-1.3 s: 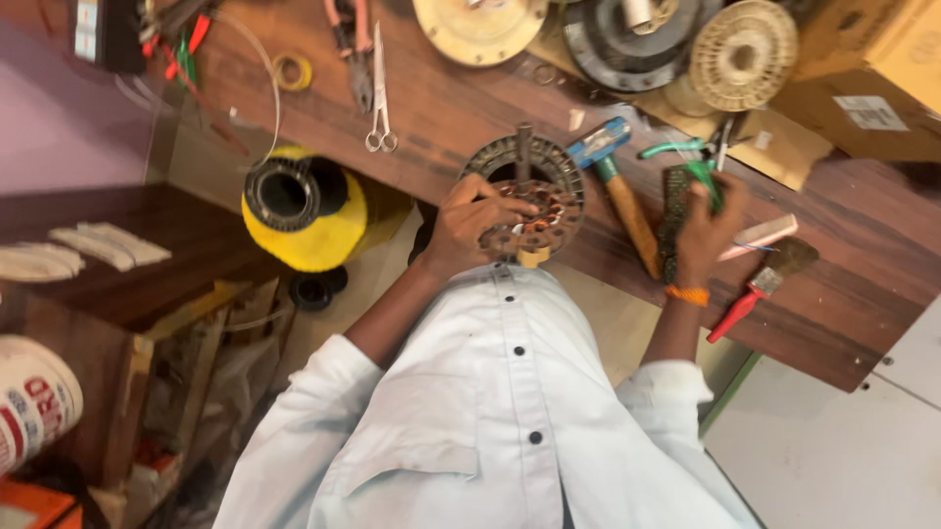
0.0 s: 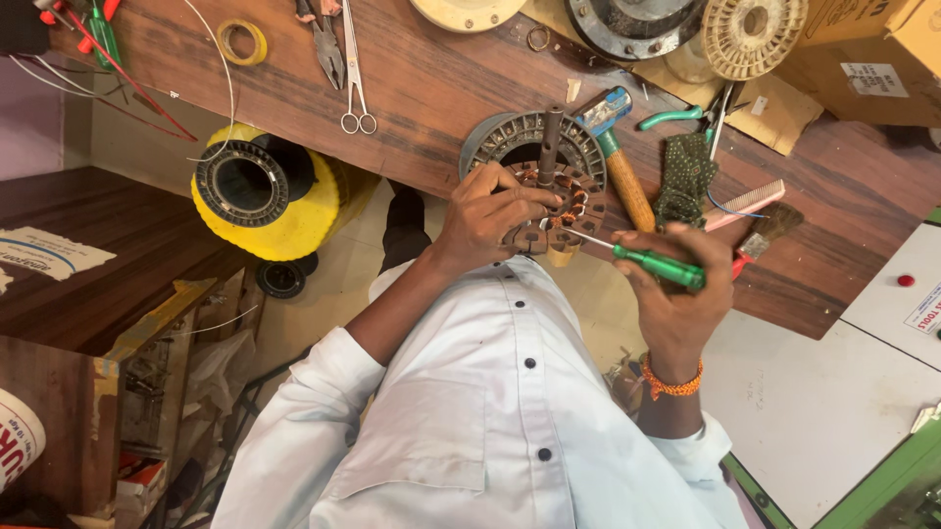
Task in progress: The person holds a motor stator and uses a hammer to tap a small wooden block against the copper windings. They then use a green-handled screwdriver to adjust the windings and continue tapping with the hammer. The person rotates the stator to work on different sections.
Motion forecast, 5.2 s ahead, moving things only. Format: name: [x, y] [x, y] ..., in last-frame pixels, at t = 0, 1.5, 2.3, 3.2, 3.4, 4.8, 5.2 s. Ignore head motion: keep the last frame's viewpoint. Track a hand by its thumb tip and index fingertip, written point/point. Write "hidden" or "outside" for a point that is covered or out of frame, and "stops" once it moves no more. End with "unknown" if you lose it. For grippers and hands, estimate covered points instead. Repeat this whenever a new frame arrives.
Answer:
motor stator with copper windings: [547, 210] [557, 205] [551, 202] [551, 213] [553, 212] [567, 202] [566, 202]
green-handled screwdriver: [647, 263] [635, 273] [644, 249] [640, 270] [632, 272] [641, 240] [642, 251]
left hand: [549, 238]/[536, 214] [547, 227]/[550, 205] [551, 231]/[553, 195] [546, 233]/[545, 207] [546, 232]/[551, 204] [558, 230]/[577, 194] [561, 232]/[581, 196]
right hand: [619, 259]/[672, 230] [616, 260]/[658, 263] [626, 250]/[657, 241] [619, 265]/[655, 254] [612, 268]/[645, 265] [619, 234]/[660, 222] [621, 244]/[670, 244]

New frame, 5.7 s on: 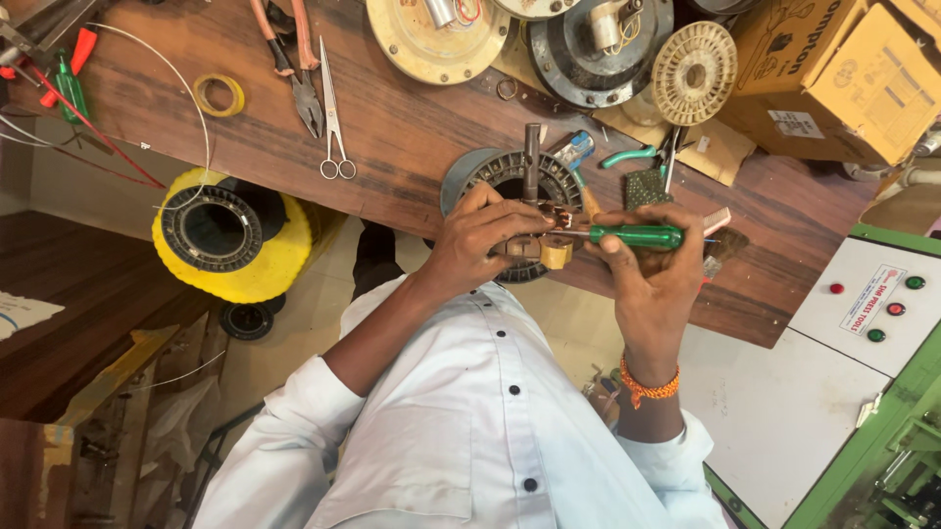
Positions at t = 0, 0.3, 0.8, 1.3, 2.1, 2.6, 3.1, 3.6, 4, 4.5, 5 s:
motor stator with copper windings: [535, 232] [536, 238] [535, 241] [536, 241] [537, 235] [542, 238] [541, 241] [525, 228] [502, 190] [501, 178] [509, 169]
green-handled screwdriver: [625, 235] [693, 277] [617, 296] [627, 305] [607, 249] [596, 266] [609, 276] [601, 234] [553, 142] [546, 124] [555, 114]
left hand: [521, 249]/[547, 222] [535, 261]/[544, 234] [525, 263]/[538, 239] [527, 262]/[540, 240] [519, 256]/[547, 225] [534, 268]/[555, 235] [531, 270]/[552, 237] [512, 243]/[538, 209] [515, 207]/[502, 164] [512, 190]/[493, 156] [520, 182]/[490, 168]
right hand: [608, 234]/[641, 212] [679, 270]/[723, 268] [595, 290]/[637, 289] [609, 297]/[649, 300] [589, 254]/[618, 231] [578, 272]/[600, 252] [590, 273]/[627, 266] [609, 244]/[629, 230] [513, 246]/[512, 226] [609, 144]/[600, 145] [527, 64]/[519, 77]

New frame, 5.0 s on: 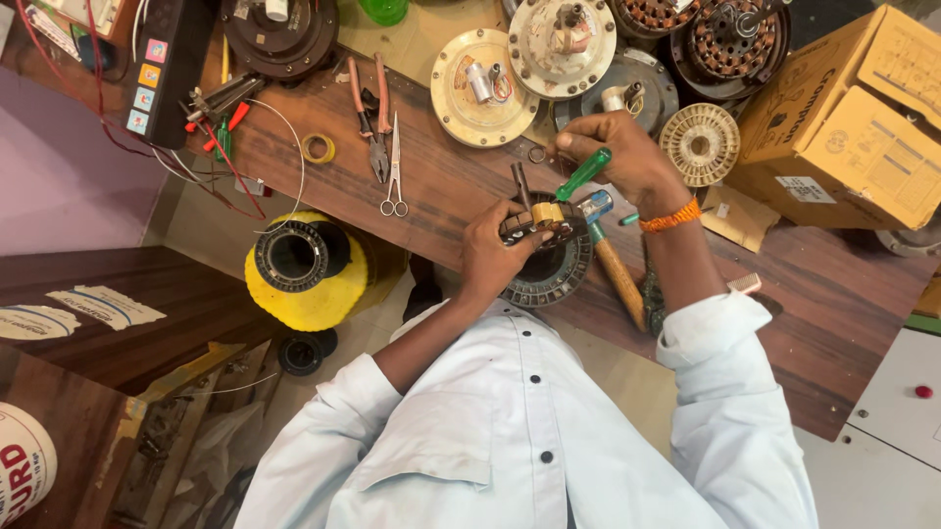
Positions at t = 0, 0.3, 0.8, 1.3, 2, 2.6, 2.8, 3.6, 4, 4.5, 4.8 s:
green-handled screwdriver: [579, 178] [581, 177] [587, 185] [592, 179] [595, 179] [607, 188] [601, 188] [608, 190] stops
left hand: [547, 233]/[522, 220] [547, 234]/[521, 220] [552, 239]/[526, 222] [557, 235]/[530, 222] [536, 220]/[517, 159] [535, 206]/[543, 192] [530, 203]/[539, 190] [531, 209]/[544, 195] [535, 205]/[548, 194] [538, 203]/[550, 191] [536, 200]/[547, 180]
right hand: [555, 138]/[549, 148] [606, 129]/[602, 149] [657, 179]/[639, 192] [638, 154]/[625, 162] [540, 122]/[535, 135] [612, 259]/[605, 262] [630, 246]/[622, 252] [667, 106]/[665, 99] [645, 133]/[642, 114] [720, 229]/[703, 209] [661, 206]/[666, 181]

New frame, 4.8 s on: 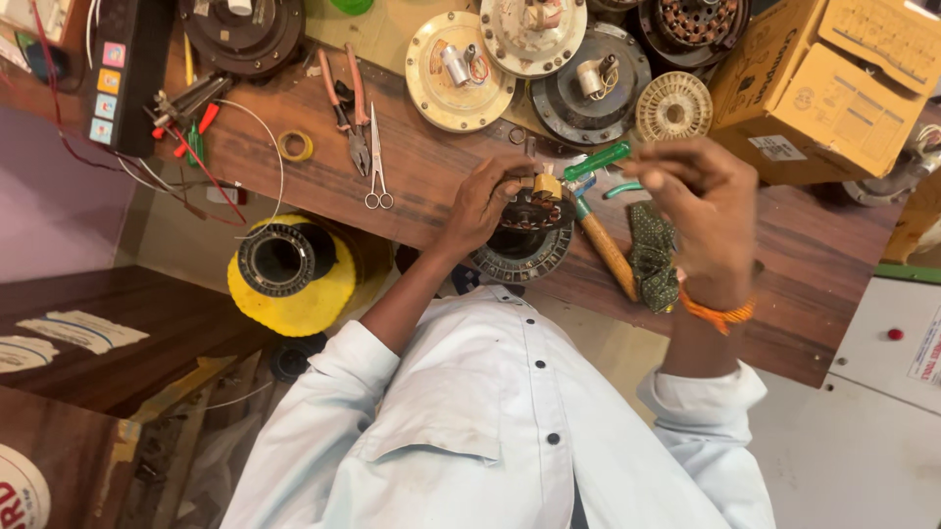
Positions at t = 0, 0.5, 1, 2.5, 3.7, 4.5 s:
green-handled screwdriver: [593, 163] [597, 165] [602, 170] [574, 145] [580, 162] [587, 155]
left hand: [519, 180]/[527, 160] [521, 185]/[530, 152] [529, 190]/[540, 175] [533, 208]/[513, 188] [525, 200]/[530, 174] [541, 210]/[524, 188]
right hand: [643, 173]/[645, 148] [662, 249]/[667, 237] [533, 337]/[528, 329] [590, 49]/[589, 64] [592, 189]/[606, 188] [624, 248]/[622, 247]

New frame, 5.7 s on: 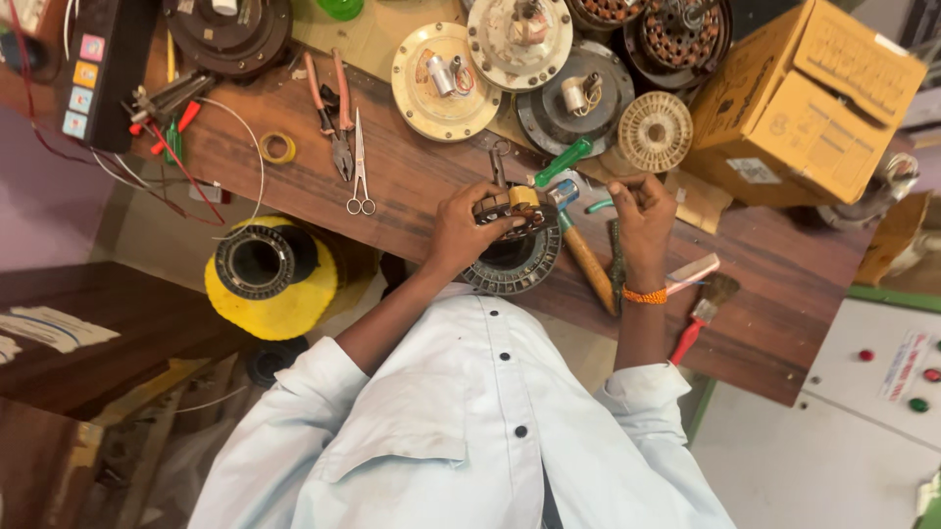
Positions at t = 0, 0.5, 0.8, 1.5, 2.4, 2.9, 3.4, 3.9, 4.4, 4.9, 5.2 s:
motor stator with copper windings: [512, 210] [505, 206] [509, 215] [527, 275] [531, 275] [521, 245] [511, 229] [506, 235] [503, 231] [508, 226] [511, 225]
green-handled screwdriver: [560, 163] [553, 163] [555, 171] [572, 314] [571, 305] [558, 225] [544, 191] [522, 195] [519, 192] [527, 190] [533, 188]
left hand: [520, 221]/[503, 195] [512, 222]/[502, 186] [510, 236]/[505, 197] [523, 307]/[534, 272] [514, 295]/[539, 272] [520, 259]/[531, 226] [508, 244]/[514, 212] [525, 250]/[508, 191] [521, 247]/[497, 180] [516, 235]/[491, 185] [518, 234]/[500, 210]
right hand: [611, 179]/[614, 184] [586, 303]/[585, 298] [643, 239]/[629, 232] [572, 332]/[594, 320] [569, 306]/[592, 301] [605, 268]/[604, 259] [546, 196]/[562, 173] [521, 266]/[527, 254] [516, 275]/[511, 270] [562, 222]/[566, 216] [535, 184]/[540, 176]

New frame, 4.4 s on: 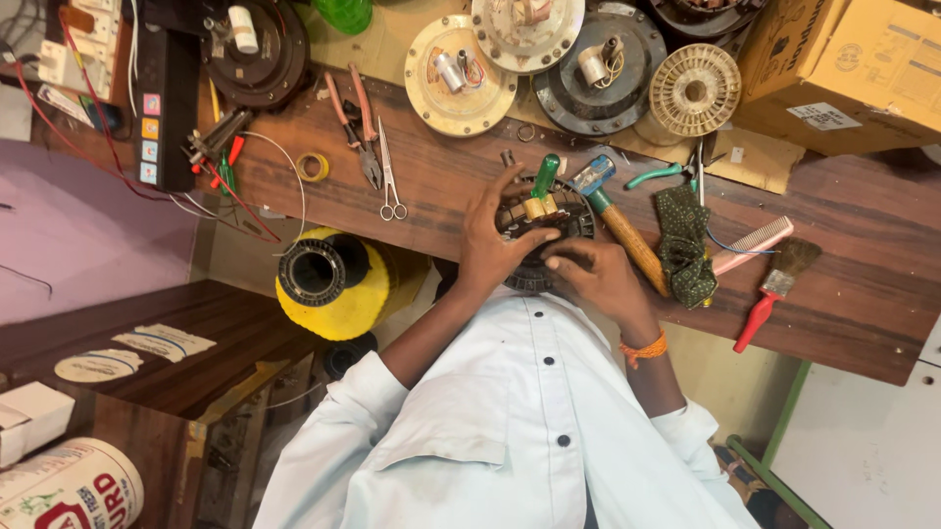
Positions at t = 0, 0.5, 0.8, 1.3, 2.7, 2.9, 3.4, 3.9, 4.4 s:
motor stator with copper windings: [531, 220] [536, 215] [541, 212] [552, 214] [554, 214] [554, 213] [553, 210] [557, 206] [559, 216]
green-handled screwdriver: [544, 178] [552, 175] [560, 170] [579, 171] [578, 169] [575, 168] [580, 170] stops
left hand: [552, 234]/[519, 169] [547, 222]/[513, 175] [551, 221]/[528, 198] [549, 222]/[532, 147] [538, 208]/[554, 181] [540, 208]/[551, 179] [569, 220]/[552, 193] [568, 216]/[546, 176] [560, 220]/[545, 169]
right hand: [554, 262]/[549, 257] [592, 204]/[597, 197] [560, 167]/[565, 157] [540, 135]/[554, 132] [587, 271]/[581, 265] [586, 264]/[583, 259] [663, 224]/[661, 216] [544, 141]/[543, 132] [619, 145]/[630, 144]

